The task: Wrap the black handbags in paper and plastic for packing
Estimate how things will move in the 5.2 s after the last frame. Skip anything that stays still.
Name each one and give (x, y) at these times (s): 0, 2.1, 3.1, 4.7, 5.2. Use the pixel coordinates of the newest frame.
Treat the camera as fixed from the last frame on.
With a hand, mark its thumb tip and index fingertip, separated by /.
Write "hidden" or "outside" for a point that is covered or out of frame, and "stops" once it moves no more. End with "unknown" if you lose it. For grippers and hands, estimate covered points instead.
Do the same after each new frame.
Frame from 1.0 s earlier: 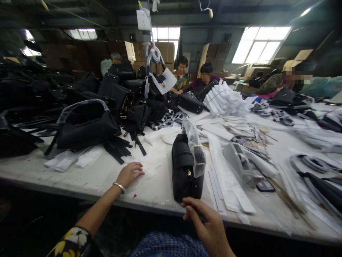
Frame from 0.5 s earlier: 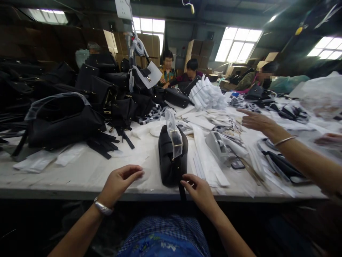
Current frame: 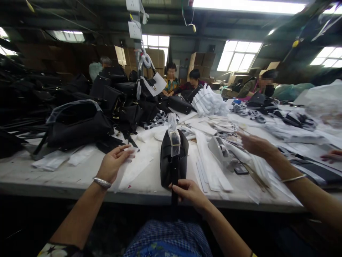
black handbag with wrapped handle: (174, 160) (175, 156) (170, 154) hidden hidden
clear plastic strap sleeve: (124, 164) (172, 191) (160, 195) hidden hidden
right hand: (173, 187)/(169, 188) (176, 183)/(173, 180) (166, 171)/(167, 181) (233, 152)/(233, 154) (241, 150)/(237, 154)

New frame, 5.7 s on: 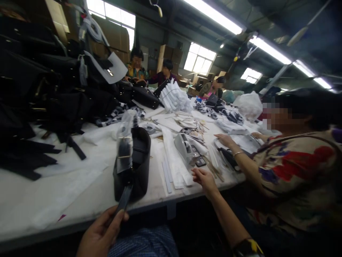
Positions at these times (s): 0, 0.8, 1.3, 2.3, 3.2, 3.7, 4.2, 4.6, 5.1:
black handbag with wrapped handle: (132, 166) (129, 166) (130, 167) (121, 169) (122, 164) (128, 164) (128, 165) (126, 162) (124, 162)
clear plastic strap sleeve: (123, 202) (123, 207) (126, 206) (135, 211) hidden hidden hidden hidden hidden
clear plastic strap sleeve: hidden hidden hidden hidden hidden hidden (73, 184) (50, 221) (55, 243)
left hand: (125, 213)/(126, 212) (124, 213)/(130, 213) (126, 213)/(128, 223) (135, 204)/(143, 208) (121, 194)/(117, 189) (95, 188)/(98, 188) (78, 172)/(78, 174) (67, 206)/(65, 208) (65, 249)/(61, 250)
right hand: (191, 167)/(191, 171) (129, 199)/(133, 208) (121, 202)/(120, 208) (129, 122)/(126, 129) (133, 117)/(131, 107) (113, 197)/(117, 208) (114, 196)/(113, 206) (110, 196)/(107, 198) (106, 193)/(106, 189)

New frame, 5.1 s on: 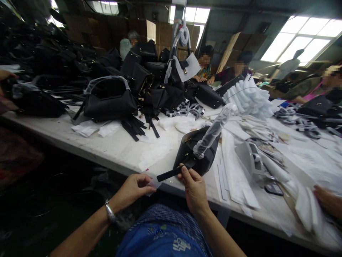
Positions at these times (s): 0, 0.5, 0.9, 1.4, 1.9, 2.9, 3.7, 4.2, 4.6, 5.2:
black handbag with wrapped handle: (198, 151) (198, 152) (201, 151) (201, 150) (199, 151) (203, 155) (202, 155) (201, 153) stops
clear plastic strap sleeve: (151, 183) (159, 194) (180, 182) (178, 180) (183, 170) (183, 171) (181, 172) (183, 175) stops
left hand: (156, 189)/(153, 189) (172, 179)/(173, 184) (190, 165)/(190, 166) (182, 170)/(181, 171) (176, 178)/(184, 172) (184, 179)/(177, 175) (180, 179)/(175, 176) (185, 179)/(182, 175) (184, 179)/(184, 179) (186, 180)/(185, 184)
right hand: (183, 168)/(180, 165) (180, 172)/(178, 181) (195, 171)/(190, 170) (187, 164)/(184, 172) (187, 163)/(182, 174) (269, 164)/(267, 164) (274, 183)/(273, 188) (193, 172)/(191, 181) (190, 174)/(185, 180) (184, 175)/(178, 172)

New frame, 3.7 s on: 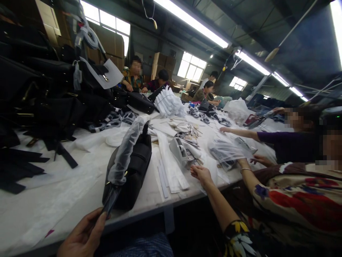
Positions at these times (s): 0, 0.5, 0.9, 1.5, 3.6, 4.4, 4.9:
black handbag with wrapped handle: (128, 170) (126, 169) (127, 171) (126, 169) (153, 107) (152, 110) (152, 110)
black handbag with wrapped handle: outside outside outside outside outside outside (104, 183)
clear plastic strap sleeve: (110, 202) (105, 209) (106, 213) (108, 209) hidden hidden hidden
left hand: (106, 214)/(103, 211) (108, 213)/(110, 206) (104, 216)/(112, 211) (104, 217)/(112, 217) outside outside (127, 204)/(129, 195)
right hand: (190, 165)/(192, 168) (114, 199)/(117, 210) (114, 202)/(113, 211) (109, 208)/(101, 208) (138, 124)/(138, 121) (115, 150)/(117, 138) (148, 140)/(144, 140)

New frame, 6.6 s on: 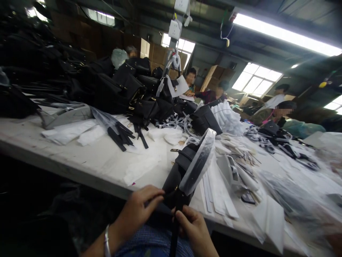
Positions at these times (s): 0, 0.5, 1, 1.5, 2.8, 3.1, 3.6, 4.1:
clear plastic strap sleeve: hidden (143, 168) (134, 189) (129, 242) (166, 213) (164, 220) (169, 199) (161, 216)
left hand: (161, 194)/(165, 194) (150, 159)/(146, 161) (144, 181)/(139, 185) (133, 245)/(128, 245) (172, 198)/(176, 199) (170, 201)/(169, 195) (163, 214)/(172, 203) (154, 247)/(168, 237)
right hand: (176, 209)/(170, 212) (176, 209)/(170, 212) (175, 210)/(168, 211) (174, 201)/(168, 198) (177, 202)/(173, 215) (175, 196)/(171, 208) (176, 194)/(169, 206) (174, 194)/(172, 214)

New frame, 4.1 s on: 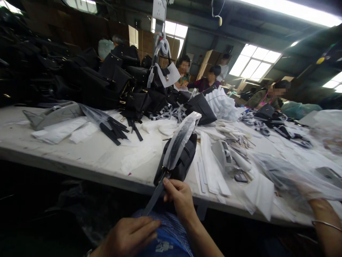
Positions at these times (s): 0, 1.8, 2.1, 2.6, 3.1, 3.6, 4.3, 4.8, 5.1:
clear plastic strap sleeve: (154, 199) (158, 183) (158, 186) (157, 187) (160, 187) (158, 185) (159, 186) (159, 189) (165, 186)
left hand: (149, 225)/(160, 216) (158, 191)/(154, 190) (159, 189)/(157, 184) (158, 190)/(160, 187) (161, 191)/(159, 201) (160, 191)/(160, 197) (159, 192)/(159, 204) (161, 192)/(163, 203) (167, 194)/(169, 198)
right hand: (166, 179)/(164, 196) (236, 171)/(237, 176) (192, 187)/(188, 176) (163, 182)/(180, 163) (168, 187)/(178, 168) (165, 183)/(174, 164) (165, 184)/(178, 167) (163, 178)/(175, 165) (202, 125)/(189, 129)

